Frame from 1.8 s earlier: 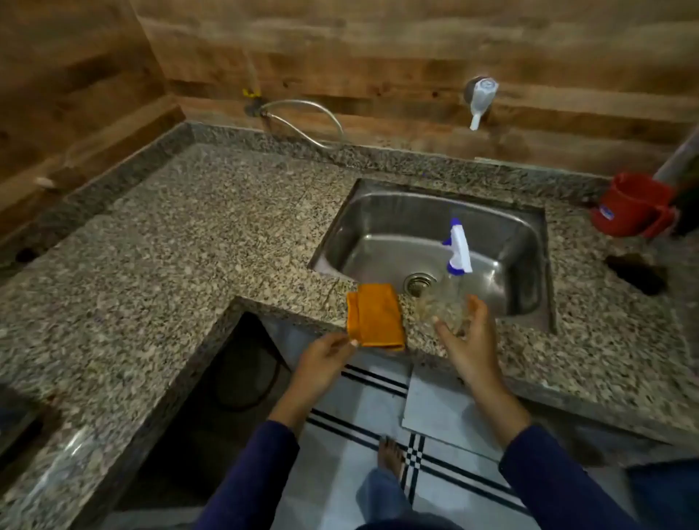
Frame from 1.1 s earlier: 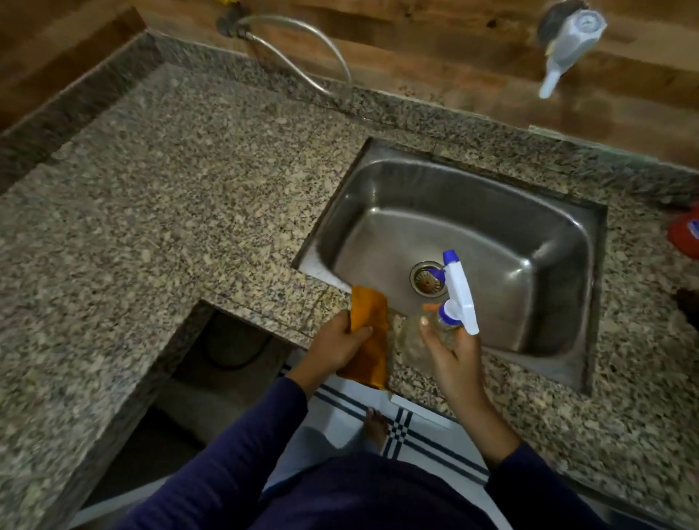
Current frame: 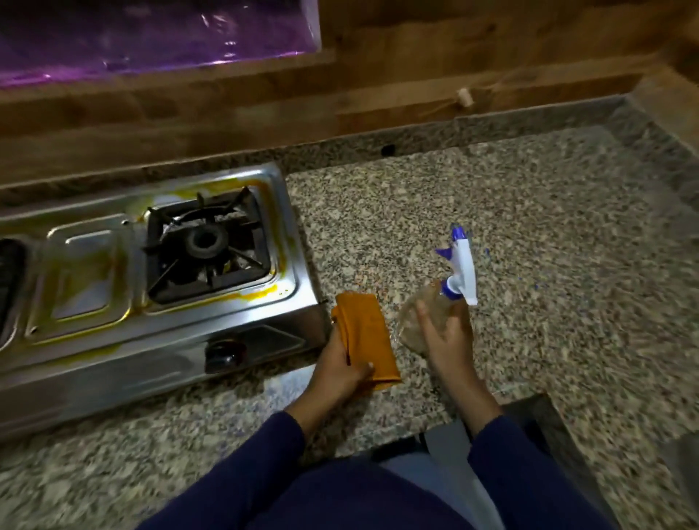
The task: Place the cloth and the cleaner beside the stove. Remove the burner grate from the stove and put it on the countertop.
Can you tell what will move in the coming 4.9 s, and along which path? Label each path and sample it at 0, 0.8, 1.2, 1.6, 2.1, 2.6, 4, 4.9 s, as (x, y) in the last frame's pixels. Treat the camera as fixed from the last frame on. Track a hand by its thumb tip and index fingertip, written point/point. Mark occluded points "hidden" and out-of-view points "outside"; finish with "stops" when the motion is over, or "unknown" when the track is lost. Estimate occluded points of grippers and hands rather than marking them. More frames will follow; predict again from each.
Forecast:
orange cloth: (366, 339) (362, 333) (352, 336) (352, 336) (352, 336) (352, 336) hidden hidden
clear spray bottle with white and blue trigger: (439, 304) (426, 295) stops
black square burner grate: (205, 246) (205, 246) (205, 246) (205, 246) (209, 241) (183, 226) outside outside
black square burner grate: (9, 286) (9, 286) (9, 286) (9, 286) (9, 286) outside outside outside
left hand: (373, 367)/(347, 317) (384, 361)/(353, 319) (353, 351)/(347, 327) (203, 358)/(201, 332) outside outside outside outside
right hand: (420, 305)/(427, 294) (412, 309)/(425, 286) (389, 339)/(386, 325) (239, 262)/(250, 248) (247, 248)/(252, 246) (217, 237)/(220, 232) outside outside

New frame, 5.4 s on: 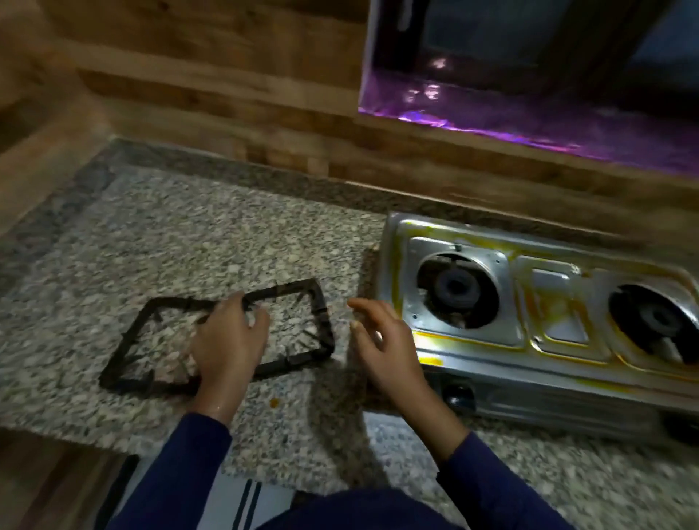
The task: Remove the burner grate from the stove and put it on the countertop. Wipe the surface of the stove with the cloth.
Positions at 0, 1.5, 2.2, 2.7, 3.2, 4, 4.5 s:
orange cloth: hidden outside (653, 367) (687, 320) (591, 260) (616, 342) (567, 343)
left hand: (262, 303)/(237, 297) (660, 423)/(658, 393) (656, 410)/(652, 398) (672, 406)/(658, 396) (648, 429)/(653, 397) (540, 431)/(530, 388) (516, 412)/(515, 382)
right hand: (356, 320)/(348, 304) outside (660, 375)/(645, 339) (683, 310)/(692, 288) (582, 252)/(584, 232) (629, 367)/(585, 332) (544, 351)/(550, 328)

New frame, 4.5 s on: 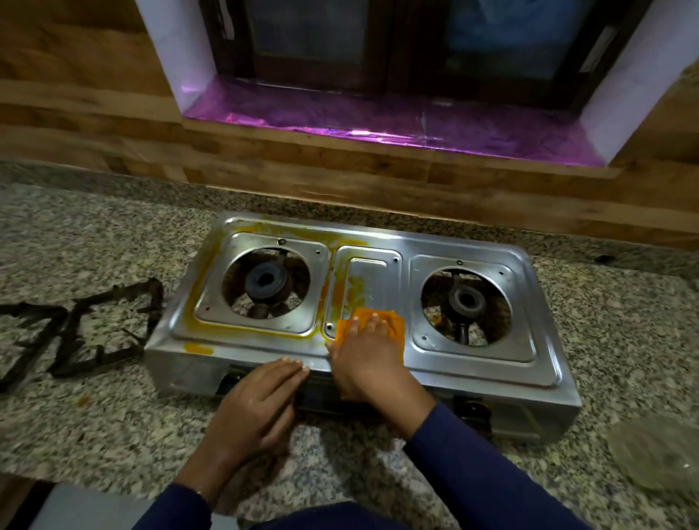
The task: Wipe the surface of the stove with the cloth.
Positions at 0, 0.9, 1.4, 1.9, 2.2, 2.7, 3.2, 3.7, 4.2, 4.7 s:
orange cloth: (369, 330) (333, 249) (305, 331) (202, 328) (198, 285) (224, 238) (265, 341) (319, 247) (216, 250) (236, 347)
left hand: (290, 399)/(302, 369) (277, 390)/(294, 371) (249, 381)/(263, 365) (121, 362)/(143, 340) (109, 345)/(124, 325) (120, 319)/(128, 304) (192, 282)/(199, 262) (188, 281)/(191, 258) (105, 259)/(152, 253) (133, 258)/(189, 259)
right hand: (336, 337)/(362, 316) (319, 235)/(331, 213) (294, 325)/(286, 293) (185, 321)/(205, 288) (185, 268)/(213, 246) (207, 227)/(228, 208) (254, 333)/(267, 302) (308, 220)/(326, 207) (174, 262)/(193, 232) (230, 345)/(227, 324)

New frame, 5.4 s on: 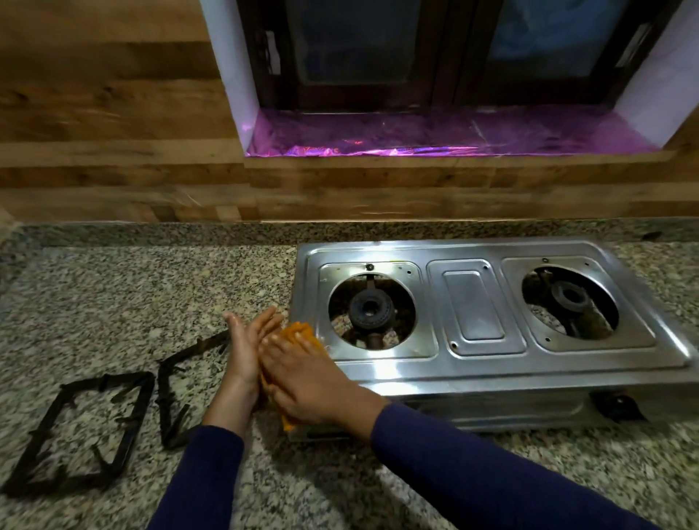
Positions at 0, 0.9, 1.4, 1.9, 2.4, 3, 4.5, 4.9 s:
orange cloth: (293, 366) (414, 261) (428, 364) (308, 357) (332, 397) (666, 394) outside outside
left hand: (228, 310)/(275, 307) (272, 314)/(294, 306) (234, 332)/(287, 312) (233, 329)/(278, 310) (267, 318)/(295, 318) (559, 397)/(531, 363) (665, 427)/(639, 383) (664, 424)/(642, 385)
right hand: (271, 387)/(262, 351) (375, 264)/(370, 236) (411, 371)/(390, 340) (283, 336)/(282, 303) (325, 411)/(306, 386) (636, 383)/(620, 363) outside outside

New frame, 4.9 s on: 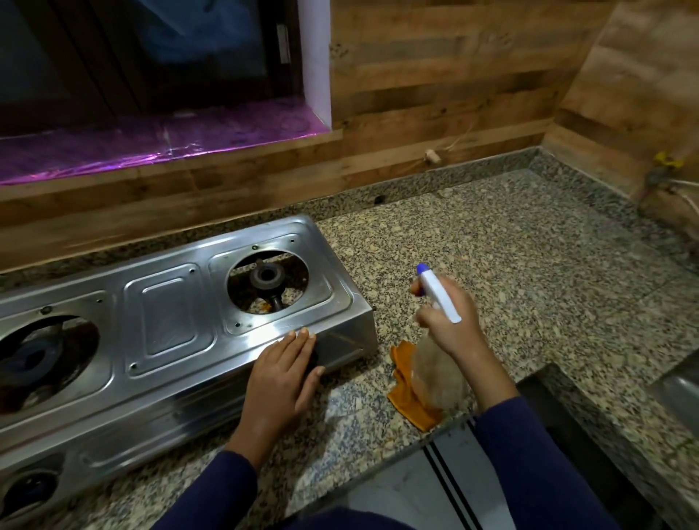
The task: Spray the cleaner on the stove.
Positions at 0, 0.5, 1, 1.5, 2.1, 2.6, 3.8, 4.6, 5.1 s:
clear spray bottle with white and blue trigger: (439, 350) (401, 402) (396, 402) (391, 402) (394, 402) (397, 406) (359, 418) (285, 447) (206, 490)
left hand: (319, 367)/(311, 338) (318, 366)/(311, 340) (318, 366)/(311, 340) (318, 367)/(309, 340) (319, 366)/(310, 339) (318, 367)/(310, 338) (246, 413)/(224, 373) (183, 443)/(157, 403) (110, 477)/(85, 433)
right hand: (420, 312)/(412, 291) (375, 354)/(375, 349) (368, 351)/(365, 346) (363, 354)/(359, 349) (368, 354)/(364, 345) (369, 364)/(365, 350) (307, 397)/(308, 385) (225, 417)/(220, 410) (147, 447)/(133, 440)

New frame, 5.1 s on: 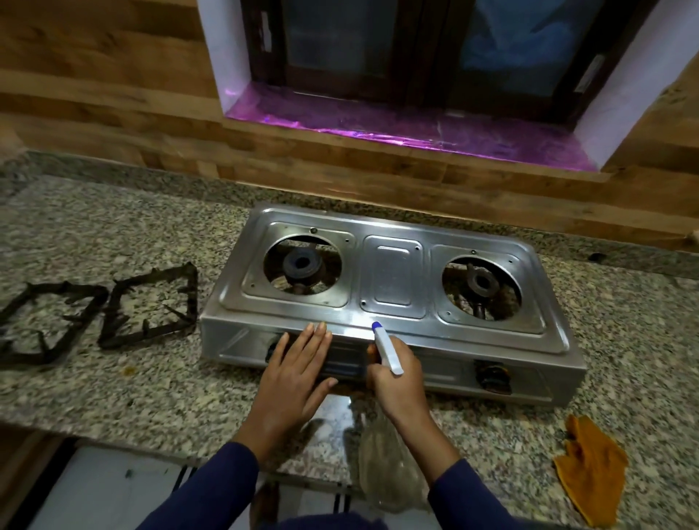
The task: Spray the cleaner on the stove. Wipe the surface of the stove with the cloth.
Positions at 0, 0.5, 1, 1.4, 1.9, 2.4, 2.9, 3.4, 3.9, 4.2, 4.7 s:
orange cloth: (592, 468) (592, 468) (592, 468) (592, 468) (592, 468) (592, 468) (592, 468) (592, 468) (592, 468) (585, 441) (537, 333)
clear spray bottle with white and blue trigger: (389, 432) (327, 421) (294, 406) (293, 406) (305, 392) (368, 405) (505, 455) (669, 395) (643, 382) stops
left hand: (331, 376)/(324, 334) (283, 364)/(276, 325) (250, 361)/(244, 320) (249, 361)/(242, 319) (254, 355)/(244, 318) (327, 373)/(322, 332) (461, 396)/(458, 356) (505, 400)/(502, 361) (503, 398)/(502, 361) (497, 367)/(491, 357) (459, 335)/(437, 307)
right hand: (372, 372)/(371, 362) (303, 367)/(303, 360) (271, 363)/(268, 352) (269, 364)/(264, 353) (293, 356)/(296, 342) (360, 365)/(359, 348) (502, 403)/(503, 390) (688, 364)/outside (612, 407)/(664, 416) (586, 437)/(601, 430) (531, 321)/(543, 302)

